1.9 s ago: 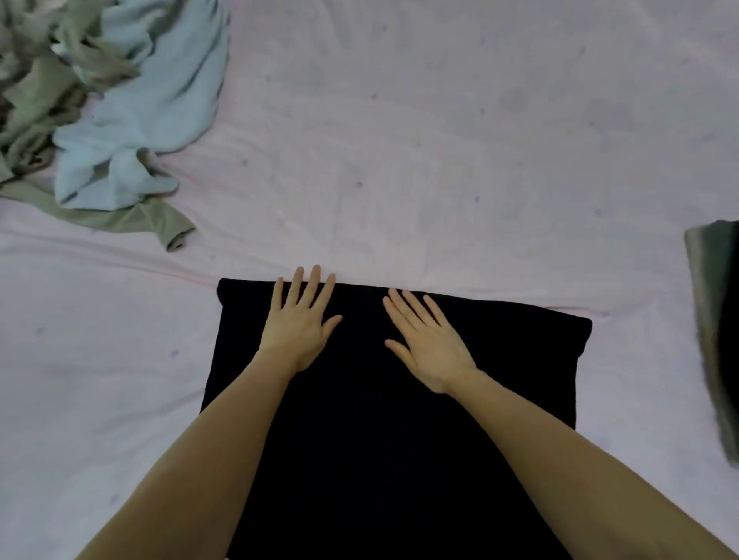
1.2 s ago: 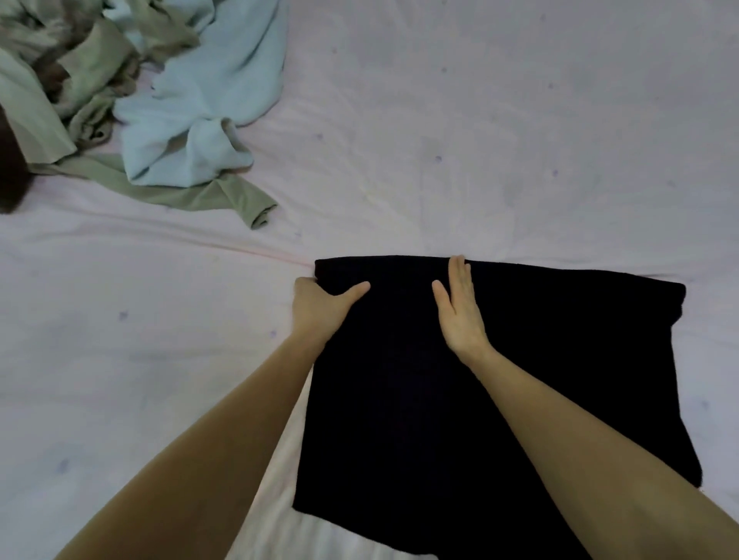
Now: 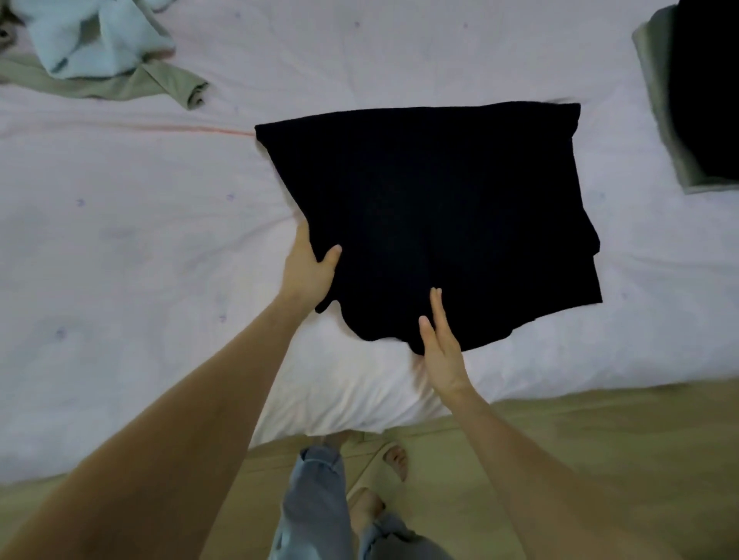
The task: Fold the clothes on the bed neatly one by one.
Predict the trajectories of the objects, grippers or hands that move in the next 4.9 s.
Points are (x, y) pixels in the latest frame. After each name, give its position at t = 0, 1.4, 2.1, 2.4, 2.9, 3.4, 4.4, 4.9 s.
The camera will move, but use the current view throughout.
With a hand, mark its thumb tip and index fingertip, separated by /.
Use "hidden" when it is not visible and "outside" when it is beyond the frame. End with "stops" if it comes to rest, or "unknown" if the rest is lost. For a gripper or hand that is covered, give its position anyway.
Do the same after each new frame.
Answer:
black garment: (439, 219) (523, 215) (531, 194) (529, 201) (528, 199) (516, 226) (514, 217) (537, 176)
left hand: (336, 244)/(318, 214) (484, 127)/(506, 97) (536, 101)/(515, 106) (523, 108)/(499, 105) (542, 125)/(543, 108) (561, 170)/(562, 140) (573, 108)/(577, 115) (602, 90)/(604, 95)
right hand: (421, 315)/(434, 287) (571, 137)/(558, 150) (563, 101)/(566, 97) (569, 92)/(579, 103) (558, 131)/(554, 147) (571, 266)/(572, 268) (612, 161)/(620, 160) (601, 105)/(592, 111)

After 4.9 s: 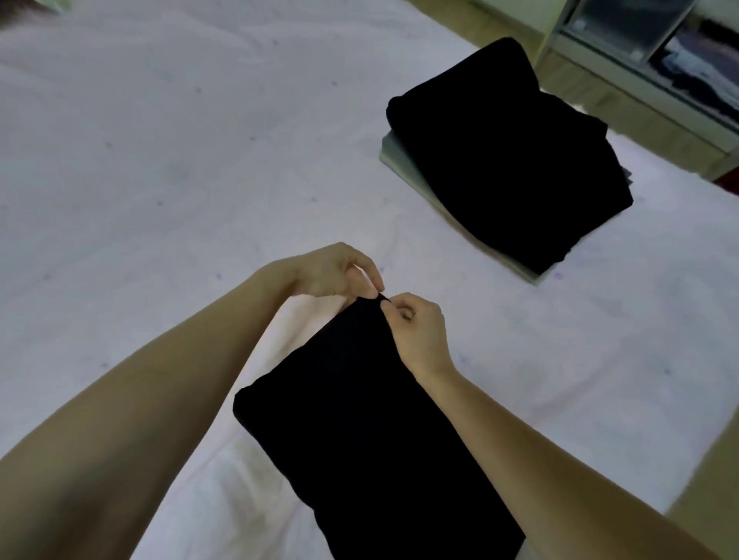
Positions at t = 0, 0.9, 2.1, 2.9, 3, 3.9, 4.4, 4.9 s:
black garment: (375, 445) (375, 458) (383, 505) (551, 274) (603, 188) (558, 116) (571, 90) (516, 131)
left hand: (374, 294)/(381, 292) (369, 299)/(353, 283) (329, 385)/(299, 375) (450, 177)/(423, 138) (495, 109)/(467, 70) (512, 43)/(478, 50) (504, 62)/(504, 45) (463, 87)/(445, 63)
right hand: (387, 301)/(382, 314) (422, 376)/(429, 382) (447, 465)/(465, 450) (590, 286)/(579, 234) (627, 218)/(616, 173) (565, 111)/(558, 121) (554, 110)/(557, 82) (523, 137)/(544, 112)

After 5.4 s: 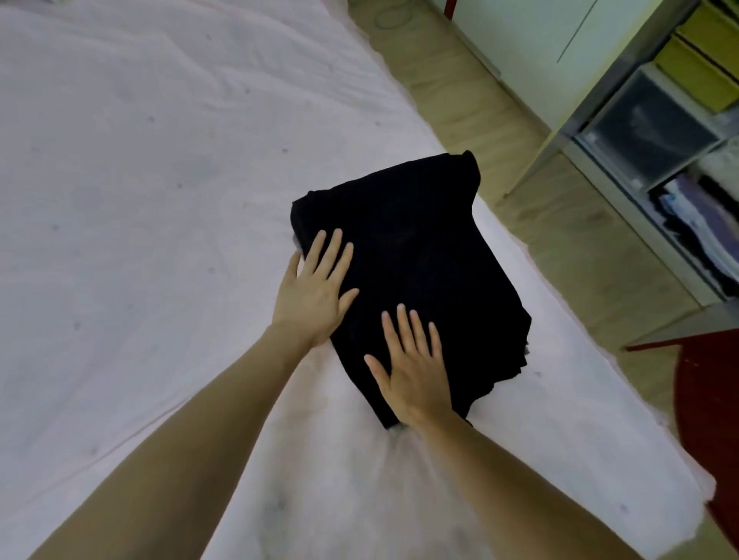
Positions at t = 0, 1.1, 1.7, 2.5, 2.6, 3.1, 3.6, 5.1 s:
black garment: (410, 283) (394, 285) stops

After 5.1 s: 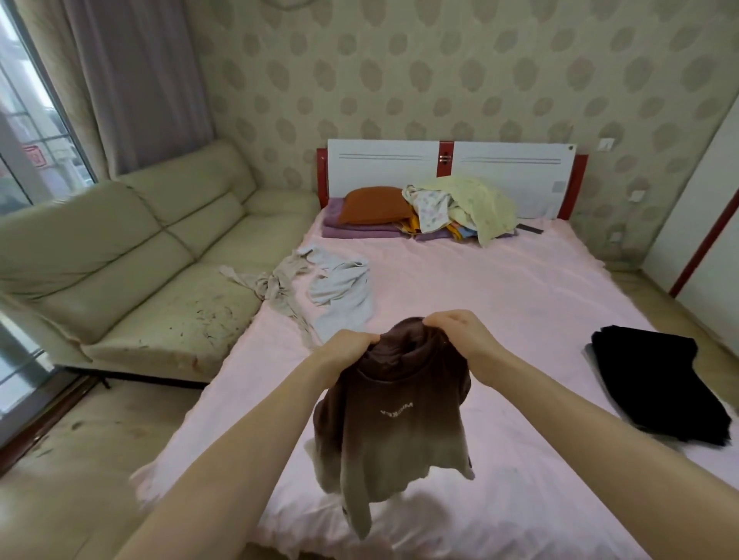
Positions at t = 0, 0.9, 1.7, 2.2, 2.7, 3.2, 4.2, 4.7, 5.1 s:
brown and green Mickey long-sleeve shirt: (395, 421) (401, 420) (396, 384) (422, 392) (441, 433) (439, 434) (439, 422) (436, 436) (434, 426)
left hand: (382, 340)/(386, 351) (375, 334)/(366, 361) (361, 248)/(363, 251) (388, 304)/(360, 323) (382, 344)/(381, 357) (384, 350)/(354, 370) (397, 338)/(394, 346) (409, 363)/(406, 351) (426, 355)/(418, 357)
right hand: (423, 319)/(428, 337) (428, 311)/(429, 317) (463, 296)/(468, 303) (492, 295)/(511, 316) (520, 371)/(541, 384) (527, 351)/(557, 374) (474, 344)/(475, 355) (461, 368)/(463, 363) (444, 359)/(447, 356)

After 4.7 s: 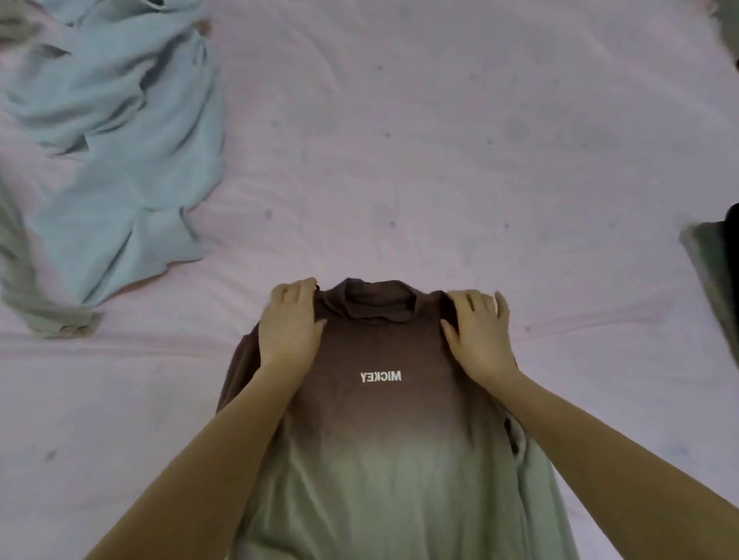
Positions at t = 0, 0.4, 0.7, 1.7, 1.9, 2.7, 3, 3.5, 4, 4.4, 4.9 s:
brown and green Mickey long-sleeve shirt: (387, 450) (386, 446) (390, 449) (386, 478) (411, 513) (447, 552) (411, 548) outside outside outside outside
left hand: (321, 321)/(312, 289) (363, 317)/(344, 312) (366, 347)/(383, 335) (463, 438)/(456, 400) (496, 496)/(486, 429) outside/(431, 558) outside outside outside outside outside
right hand: (446, 320)/(450, 302) (408, 306)/(416, 301) (433, 339)/(437, 334) (541, 492)/(555, 479) outside outside outside outside outside outside outside

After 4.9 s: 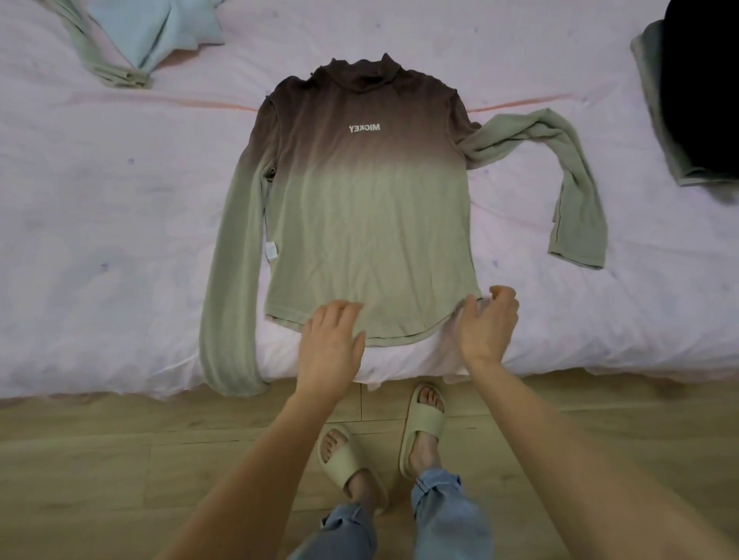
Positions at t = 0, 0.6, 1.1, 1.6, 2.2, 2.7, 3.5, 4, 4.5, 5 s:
brown and green Mickey long-sleeve shirt: (369, 208) (367, 207) (335, 180) (308, 143) (354, 182) (352, 156) (314, 123) (215, 125) (137, 113) (89, 118)
left hand: (361, 331)/(357, 306) (235, 316)/(206, 308) (99, 217)/(94, 226) (94, 166)/(94, 147) (257, 128)/(248, 145) (233, 110)/(225, 108) (29, 193)/(12, 195) (19, 252)/(24, 250) outside outside
right hand: (469, 295)/(489, 290) (347, 262)/(346, 250) (191, 203)/(177, 203) (166, 124)/(152, 126) (285, 106)/(280, 107) (254, 89)/(255, 85) (154, 140)/(151, 145) (64, 197)/(54, 187) (22, 231)/(27, 233) outside

